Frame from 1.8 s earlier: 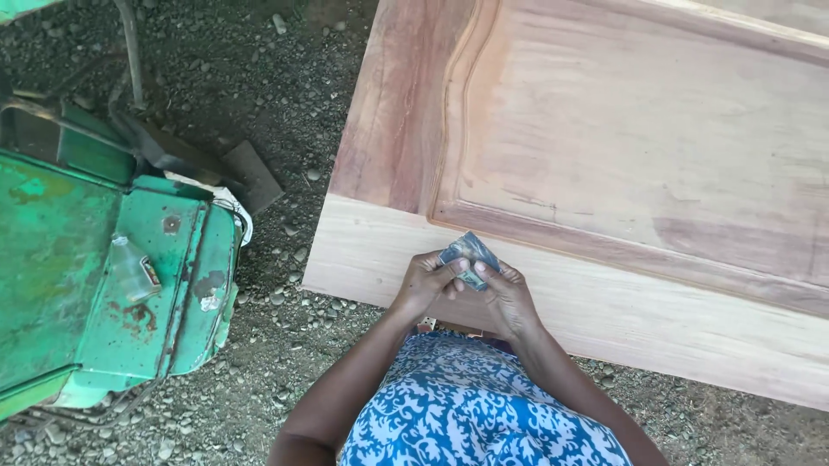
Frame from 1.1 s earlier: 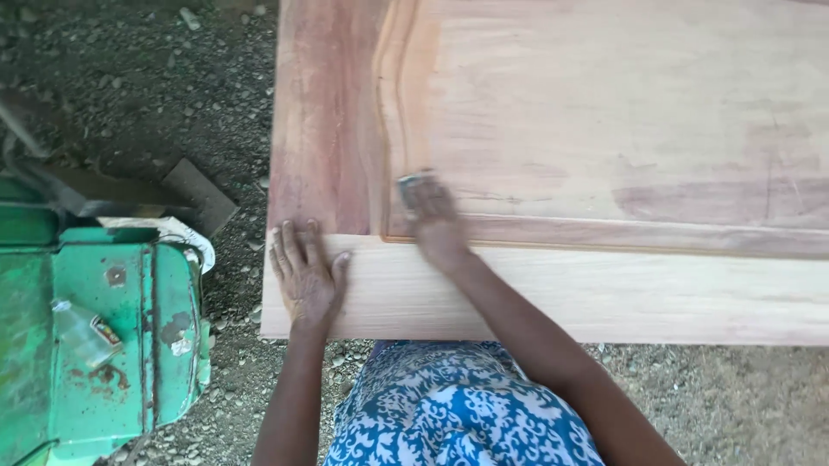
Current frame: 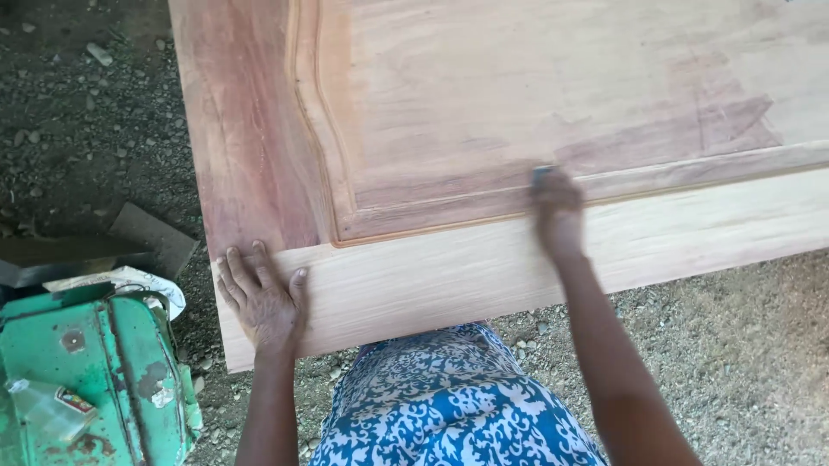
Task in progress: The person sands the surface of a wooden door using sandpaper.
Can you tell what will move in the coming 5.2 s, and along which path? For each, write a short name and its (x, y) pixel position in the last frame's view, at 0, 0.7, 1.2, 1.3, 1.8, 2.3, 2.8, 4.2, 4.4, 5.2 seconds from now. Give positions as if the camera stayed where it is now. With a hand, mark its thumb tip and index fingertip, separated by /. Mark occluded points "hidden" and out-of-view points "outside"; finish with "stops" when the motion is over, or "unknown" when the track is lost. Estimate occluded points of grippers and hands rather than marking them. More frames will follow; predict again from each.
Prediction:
small folded dark sandpaper: (544, 177) (505, 149) (421, 143) (363, 156) (596, 130) (394, 145) (366, 171) (422, 16) (335, 47) (317, 3)
left hand: (302, 268)/(255, 242) (302, 268)/(255, 243) (306, 262)/(256, 238) (307, 263)/(258, 239) (300, 267)/(250, 246) (313, 275)/(265, 250) (313, 274)/(263, 248) (311, 280)/(265, 255) (308, 281)/(263, 257) (317, 291)/(271, 276)
right hand: (542, 196)/(536, 174) (505, 169)/(499, 139) (426, 167)/(426, 140) (392, 183)/(369, 155) (581, 153)/(598, 123) (405, 165)/(398, 138) (380, 194)/(370, 163) (419, 29)/(422, 8) (361, 61)/(351, 34) (325, 22)/outside

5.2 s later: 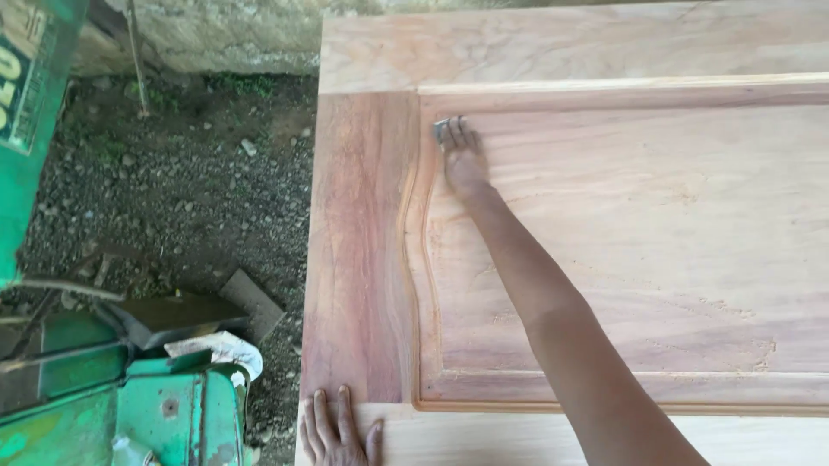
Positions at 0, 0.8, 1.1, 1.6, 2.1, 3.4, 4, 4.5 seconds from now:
small folded dark sandpaper: (447, 129) (436, 123) (559, 116) (459, 145) (616, 166) (534, 273) (444, 254) (704, 313)
left hand: (380, 415)/(342, 387) (379, 416)/(342, 390) (374, 417)/(336, 391) (372, 414)/(336, 388) (371, 411)/(335, 386) (369, 427)/(335, 393) (357, 433)/(323, 400) (356, 424)/(320, 392)
right hand: (449, 145)/(449, 121) (456, 145)/(446, 112) (552, 137)/(556, 105) (470, 167)/(469, 141) (588, 181)/(616, 153) (531, 297)/(538, 270) (462, 274)/(457, 245) (656, 333)/(689, 305)

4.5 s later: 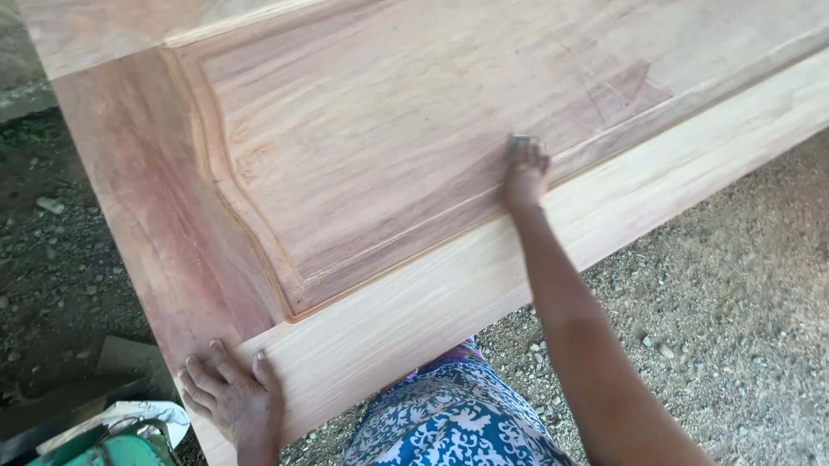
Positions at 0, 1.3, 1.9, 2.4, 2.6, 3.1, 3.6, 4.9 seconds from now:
small folded dark sandpaper: (522, 145) (388, 236) (456, 204) (314, 204) (359, 152) (297, 129) (407, 52) (346, 166)
left hand: (263, 355)/(213, 344) (249, 365)/(202, 349) (251, 364)/(203, 347) (253, 369)/(213, 345) (253, 364)/(212, 341) (252, 354)/(211, 335) (253, 351)/(212, 333) (239, 363)/(196, 345)
right hand: (498, 178)/(510, 144) (397, 261)/(382, 233) (452, 241)/(448, 201) (332, 217)/(322, 196) (372, 164)/(361, 149) (315, 137)/(303, 119) (402, 76)/(398, 43) (359, 184)/(347, 163)

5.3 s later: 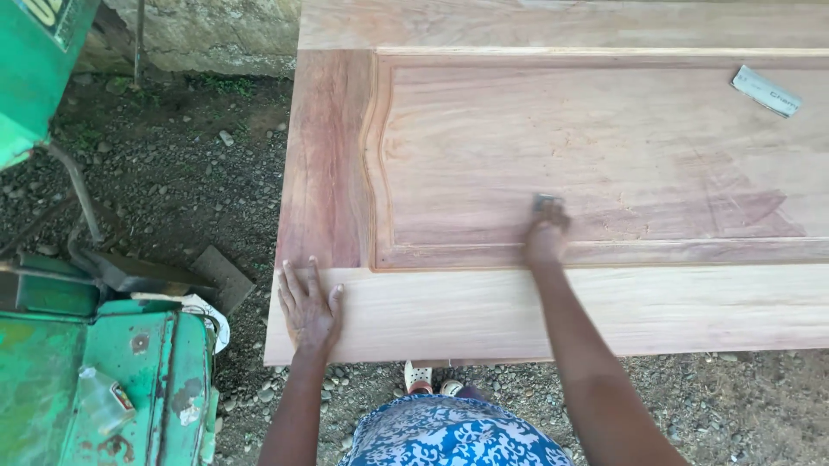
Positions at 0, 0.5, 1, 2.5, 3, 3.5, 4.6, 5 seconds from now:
small folded dark sandpaper: (547, 205) (527, 201) (498, 222) (418, 241) (318, 169) (291, 147) (428, 73) (427, 112)
left hand: (342, 287)/(313, 259) (330, 436)/(301, 424) unknown
right hand: (538, 229)/(541, 197) (521, 215)/(527, 192) (498, 240)/(498, 217) (430, 246)/(426, 240) (328, 170)/(329, 168) (310, 151)/(310, 152) (524, 385)/(538, 406) (521, 406)/(526, 432)

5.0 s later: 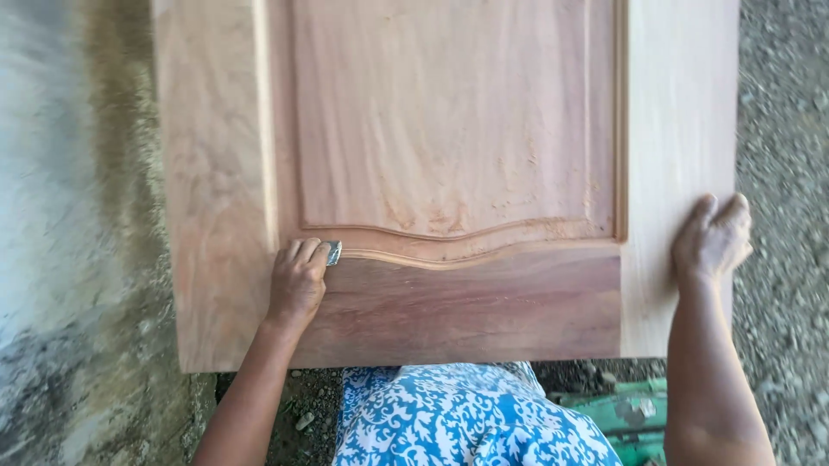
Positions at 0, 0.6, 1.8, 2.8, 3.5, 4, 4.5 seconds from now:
small folded dark sandpaper: (332, 252) (555, 247) (423, 254) (597, 255) (480, 258) (367, 240) (289, 238)
left hand: (318, 259)/(328, 246) (545, 244)/(539, 242) (411, 257)/(421, 243) (582, 247)/(577, 254) (471, 249)/(469, 246) (361, 233)/(360, 232) (286, 249)/(292, 236)
right hand: (710, 198)/(739, 197) (707, 207)/(739, 207) (742, 217)/(749, 205) (735, 310)/(732, 311) (750, 284)/(776, 280) (727, 288)/(724, 295) (629, 246)/(668, 245)

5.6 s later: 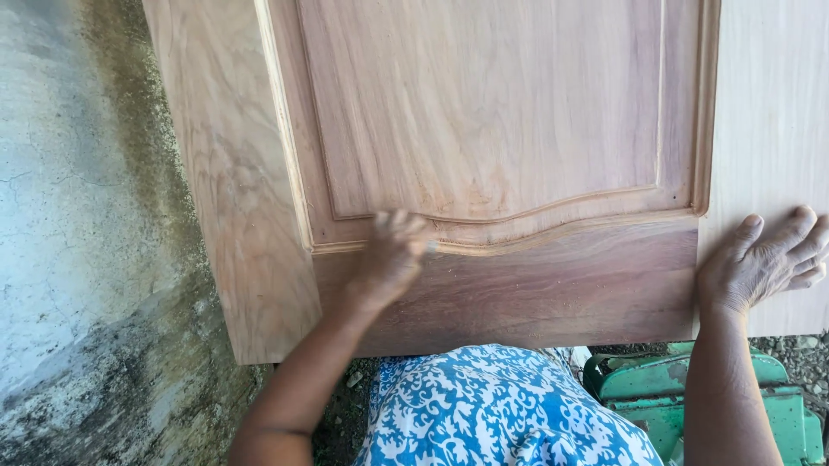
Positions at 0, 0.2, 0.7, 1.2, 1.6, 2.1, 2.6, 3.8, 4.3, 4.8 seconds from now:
small folded dark sandpaper: (430, 245) (465, 246) (433, 242) (500, 252) (474, 245) (500, 244) (646, 207) (595, 218) (654, 210) (650, 206)
left hand: (424, 233)/(428, 242) (439, 235)/(445, 246) (405, 235)/(422, 239) (484, 240)/(482, 249) (464, 239)/(469, 240) (495, 240)/(509, 236) (623, 198)/(623, 200) (592, 207)/(590, 204) (649, 198)/(639, 197) (642, 197)/(638, 196)
right hand: (753, 219)/(803, 214) (759, 219)/(814, 214) (761, 222)/(818, 218) (755, 217)/(806, 213) (756, 219)/(807, 214) (763, 225)/(800, 211) (769, 230)/(794, 209) (778, 238)/(790, 213) (775, 238)/(789, 212) (770, 239)/(785, 213)

